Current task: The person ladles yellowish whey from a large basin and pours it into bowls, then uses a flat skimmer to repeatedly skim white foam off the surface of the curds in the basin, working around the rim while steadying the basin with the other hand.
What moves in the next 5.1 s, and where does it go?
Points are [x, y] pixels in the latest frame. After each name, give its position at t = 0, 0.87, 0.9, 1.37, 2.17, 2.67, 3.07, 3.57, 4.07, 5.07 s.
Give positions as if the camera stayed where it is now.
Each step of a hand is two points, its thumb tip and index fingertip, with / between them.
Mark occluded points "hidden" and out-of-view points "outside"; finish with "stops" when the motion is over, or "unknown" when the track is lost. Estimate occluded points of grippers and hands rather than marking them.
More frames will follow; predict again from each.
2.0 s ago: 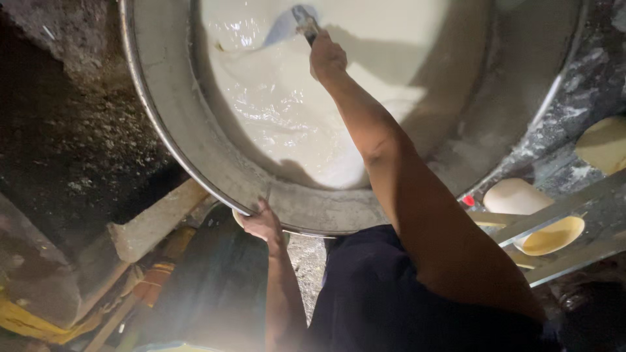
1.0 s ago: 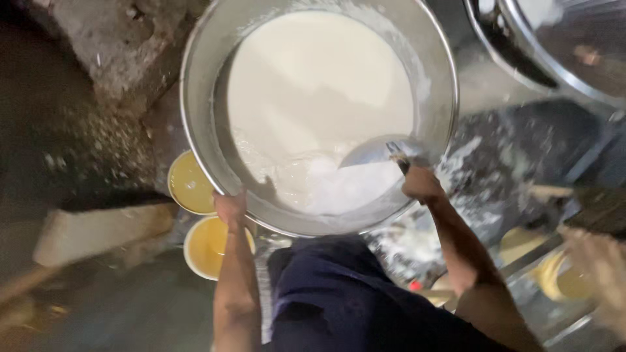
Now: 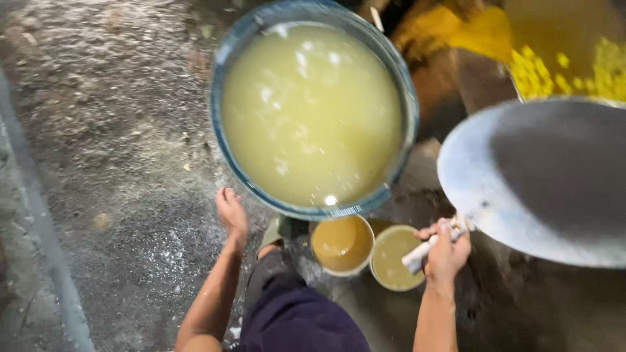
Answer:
wide metal scoop with short handle: [538, 184] [309, 138] [307, 138] [333, 154] outside outside outside outside outside [388, 89]
left hand: [229, 186]/[226, 182] [245, 187]/[233, 181] [244, 187]/[232, 181] [226, 184]/[217, 183] [324, 245]/[320, 230] [403, 312]/[410, 290] [402, 316]/[407, 293] [407, 319]/[412, 296] [410, 316]/[415, 296] [263, 153]/[242, 133]
right hand: [443, 223]/[446, 222] [323, 197]/[327, 197] [322, 198]/[325, 197] [333, 233]/[339, 235] outside outside outside outside outside [369, 135]/[375, 134]

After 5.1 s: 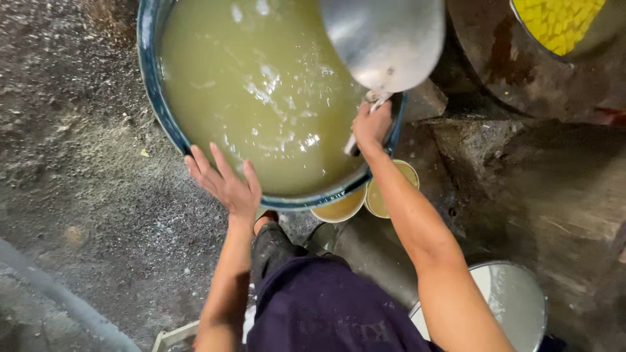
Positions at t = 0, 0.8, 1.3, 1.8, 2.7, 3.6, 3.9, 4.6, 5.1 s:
wide metal scoop with short handle: [381, 34] [266, 105] [410, 175] [463, 293] [424, 292] outside outside [422, 5] [270, 93]
left hand: [247, 160]/[212, 144] [232, 177]/[198, 161] [211, 159]/[178, 142] [332, 214]/[333, 205] [402, 263]/[400, 237] [404, 253]/[408, 237] [385, 233]/[388, 220] [252, 151]/[230, 133] [251, 177]/[227, 161]
right hand: [365, 100]/[372, 97] [301, 189]/[304, 189] [392, 259]/[392, 257] [427, 333]/[428, 336] [404, 299]/[403, 298] outside outside [379, 88]/[386, 82] [304, 157]/[305, 155]

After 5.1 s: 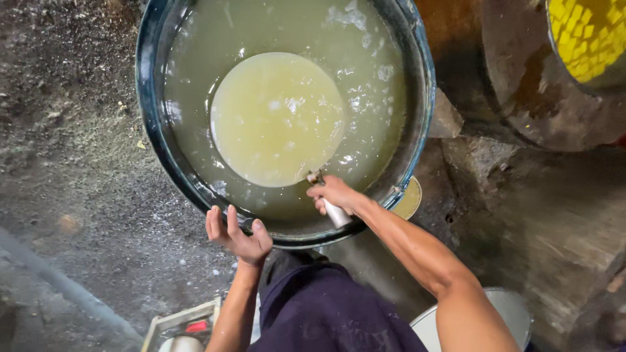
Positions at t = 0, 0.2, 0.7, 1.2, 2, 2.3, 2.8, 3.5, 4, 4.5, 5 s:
wide metal scoop with short handle: [279, 121] [276, 121] [393, 191] [449, 306] [424, 300] [418, 296] [414, 333] outside [481, 331] [464, 306] [433, 307]
left hand: [255, 221]/[230, 208] [250, 224]/[223, 211] [235, 210]/[206, 195] [358, 249]/[362, 243] [410, 282]/[419, 263] [407, 279]/[417, 261] [420, 288]/[431, 269] [396, 274]/[389, 260] [306, 250]/[284, 251] [350, 261]/[340, 255] [346, 267]/[335, 263]
right hand: [309, 191]/[310, 187] [308, 207]/[312, 206] [377, 280]/[377, 280] [410, 344]/[412, 344] [401, 308]/[399, 308] [397, 306]/[396, 304] [397, 332]/[396, 332] outside [443, 339]/[446, 347] [441, 319]/[445, 321] [414, 321]/[415, 320]

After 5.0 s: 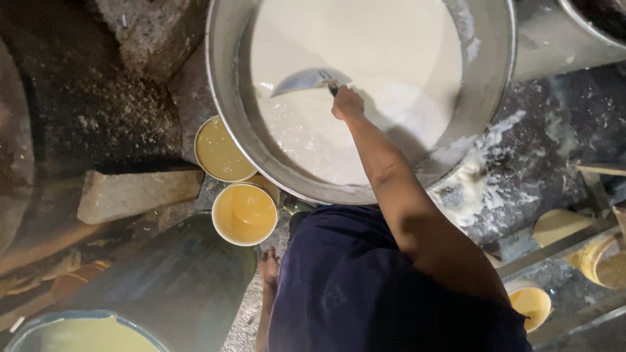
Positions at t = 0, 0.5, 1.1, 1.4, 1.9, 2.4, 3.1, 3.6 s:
wide metal scoop with short handle: [311, 80] [349, 117] [399, 121] [419, 111] [405, 32] [427, 55] [421, 105] [401, 106]
left hand: [272, 235]/[276, 241] [263, 228]/[267, 230] [266, 221]/[272, 228] [266, 223]/[271, 228] [264, 218]/[269, 226] [267, 224]/[272, 231] [269, 192]/[251, 174] [283, 193]/[258, 170]
right hand: [337, 103]/[342, 93] [373, 137]/[376, 132] [433, 121]/[435, 123] [462, 104]/[465, 108] [462, 67]/[479, 44] [431, 91]/[460, 79] [401, 133]/[416, 137] [380, 132]/[392, 137]

